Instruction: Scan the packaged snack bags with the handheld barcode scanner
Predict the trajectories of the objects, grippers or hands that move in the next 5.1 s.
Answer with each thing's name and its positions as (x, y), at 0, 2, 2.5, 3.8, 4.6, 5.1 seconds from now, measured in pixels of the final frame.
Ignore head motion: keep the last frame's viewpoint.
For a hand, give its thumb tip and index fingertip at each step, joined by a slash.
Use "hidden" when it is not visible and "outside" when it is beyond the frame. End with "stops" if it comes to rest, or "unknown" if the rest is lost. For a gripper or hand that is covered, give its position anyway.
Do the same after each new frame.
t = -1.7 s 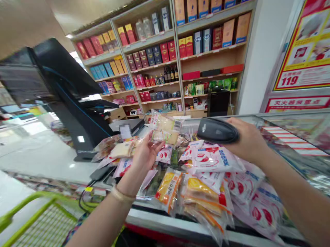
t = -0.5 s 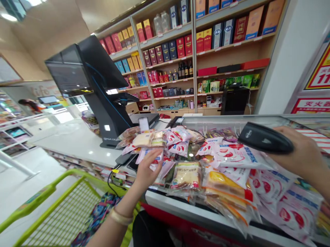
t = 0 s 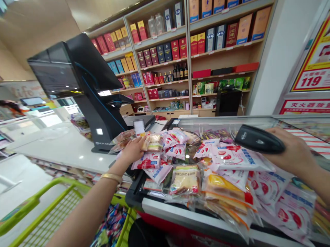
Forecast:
black handheld barcode scanner: (259, 140) (264, 153) (272, 154) (273, 126) (234, 129) (254, 126)
orange-striped toast bag: (141, 142) (193, 165) (191, 174) (188, 174) stops
pink and white snack bag: (176, 134) (176, 134) (176, 134) (163, 127) (183, 145) (187, 146)
left hand: (141, 152)/(146, 138) (192, 147)/(194, 146) (185, 161)/(186, 163) (160, 115)/(164, 117) (195, 118)/(194, 128) (196, 129)/(191, 134)
right hand: (257, 146)/(258, 140) (261, 157)/(257, 151) (269, 157)/(266, 151) (259, 135)/(264, 123) (233, 139)/(235, 132) (245, 137)/(248, 130)

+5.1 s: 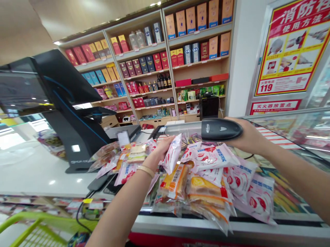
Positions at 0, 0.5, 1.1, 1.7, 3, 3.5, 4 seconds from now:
black handheld barcode scanner: (221, 130) (238, 128) (241, 137) (238, 140) (204, 133) (228, 136) (239, 135)
pink and white snack bag: (172, 154) (180, 156) stops
orange-striped toast bag: (173, 141) (173, 141) (167, 139) (172, 136) (167, 149) (183, 157) (183, 157)
left hand: (179, 136)/(175, 141) (186, 144)/(183, 143) (179, 147)/(173, 141) (171, 139)/(170, 138) (173, 140)/(177, 143) (179, 152)/(179, 151) (148, 148)/(133, 147)
right hand: (215, 140)/(218, 133) (230, 134)/(235, 128) (239, 140)/(240, 135) (237, 144)/(237, 140) (202, 139)/(202, 135) (226, 141)/(229, 136) (233, 140)/(239, 134)

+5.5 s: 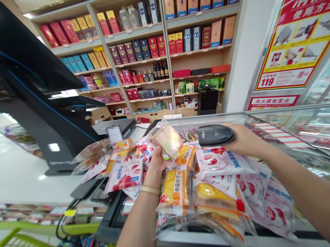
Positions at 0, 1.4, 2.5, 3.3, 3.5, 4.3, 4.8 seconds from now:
black handheld barcode scanner: (216, 135) (271, 126) (275, 132) (258, 148) (259, 148) (273, 130) (261, 133)
orange-striped toast bag: (174, 190) hidden (206, 184) stops
clear bag of pale sliced bread: (167, 141) hidden (216, 138) (216, 138) (216, 138) (216, 138) hidden
pink and white snack bag: (146, 149) (146, 149) (154, 136) (190, 142) (191, 142) (197, 152) (181, 161)
pink and white snack bag: (161, 157) (161, 157) (161, 157) (161, 157) (161, 157) (161, 157) (164, 150)
right hand: (216, 142)/(216, 139) (258, 131)/(268, 130) (262, 135)/(271, 130) (251, 153)/(248, 145) (251, 152)/(250, 145) (262, 136)/(270, 128) (253, 139)/(260, 133)

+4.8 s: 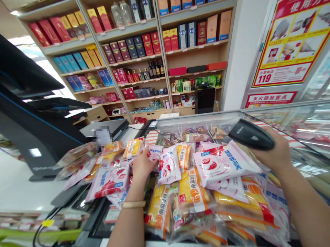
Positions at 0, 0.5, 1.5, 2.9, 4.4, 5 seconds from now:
black handheld barcode scanner: (251, 135) (252, 135) (237, 153) (253, 136) (251, 130) (249, 138)
pink and white snack bag: (169, 165) (169, 165) hidden (169, 154) (175, 154) (175, 154)
pink and white snack bag: (154, 152) (149, 151) (171, 146) (196, 136) stops
pink and white snack bag: (109, 181) (109, 181) (109, 181) (109, 181) (118, 178) (176, 135)
orange-striped toast bag: (159, 209) (159, 209) (159, 209) (159, 209) (170, 184) (170, 184)
left hand: (156, 159)/(149, 147) (146, 152)/(141, 144) (168, 155)/(176, 149) (169, 164)/(164, 153) (105, 191)/(117, 171) (173, 141)/(168, 142)
right hand: (243, 141)/(250, 135) (244, 141)/(250, 135) (236, 153)/(232, 149) (246, 142)/(252, 136) (245, 139)/(251, 129) (243, 144)/(246, 137)

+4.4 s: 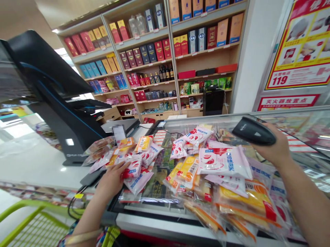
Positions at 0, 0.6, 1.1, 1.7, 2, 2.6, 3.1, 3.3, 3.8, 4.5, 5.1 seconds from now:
black handheld barcode scanner: (253, 131) (249, 138) (243, 144) (241, 144) (254, 134) (253, 135) (245, 138) (246, 137) (250, 139) (244, 155) (240, 160)
pink and white snack bag: (131, 167) (182, 132) (181, 129) (184, 129) (195, 128) (207, 139) stops
pink and white snack bag: (139, 180) (139, 180) (139, 180) (139, 180) (139, 180) (139, 180) (133, 173) (136, 175) (165, 141) (185, 135) (189, 137)
left hand: (120, 177)/(130, 163) (179, 138)/(175, 139) (185, 141)/(175, 135) (190, 143)/(177, 131) (190, 143)/(190, 134) (162, 158)/(161, 143) (144, 180)/(148, 171) (141, 179)/(142, 171) (157, 147)/(155, 137) (179, 138)/(181, 134) (182, 138)/(189, 136)
right hand: (247, 139)/(253, 130) (244, 143)/(247, 137) (242, 148)/(238, 142) (238, 149)/(236, 145) (247, 140)/(252, 135) (248, 140)/(255, 135) (243, 143)/(247, 139) (244, 142)/(248, 137) (245, 144)/(248, 138) (243, 157)/(238, 152) (238, 162)/(234, 156)

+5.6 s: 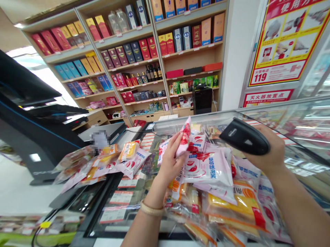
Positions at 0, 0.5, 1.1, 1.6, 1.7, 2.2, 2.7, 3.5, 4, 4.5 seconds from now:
black handheld barcode scanner: (244, 137) (244, 133) (239, 137) (240, 137) (241, 137) (243, 148) (229, 161) (254, 136) (251, 133) (242, 136)
pink and white snack bag: (184, 137) (189, 144) stops
orange-striped toast bag: (128, 152) (128, 152) (132, 148) (131, 142) (133, 137) (157, 135) (163, 137) (183, 140) (187, 157) (148, 187)
left hand: (186, 152)/(186, 137) (174, 155)/(171, 137) (137, 154)/(131, 148) (127, 146)/(132, 148) (127, 143)/(134, 143) (149, 143)/(153, 140) (155, 144)/(159, 142) (174, 153)/(177, 144) (176, 157)/(173, 138) (141, 167)/(133, 156)
right hand: (238, 141)/(242, 137) (237, 138)/(247, 133) (234, 141)/(239, 135) (233, 141)/(239, 135) (234, 141)/(239, 135) (235, 151)/(236, 146) (225, 166)/(220, 156) (240, 140)/(247, 133) (238, 137)/(249, 133) (234, 142)/(242, 135)

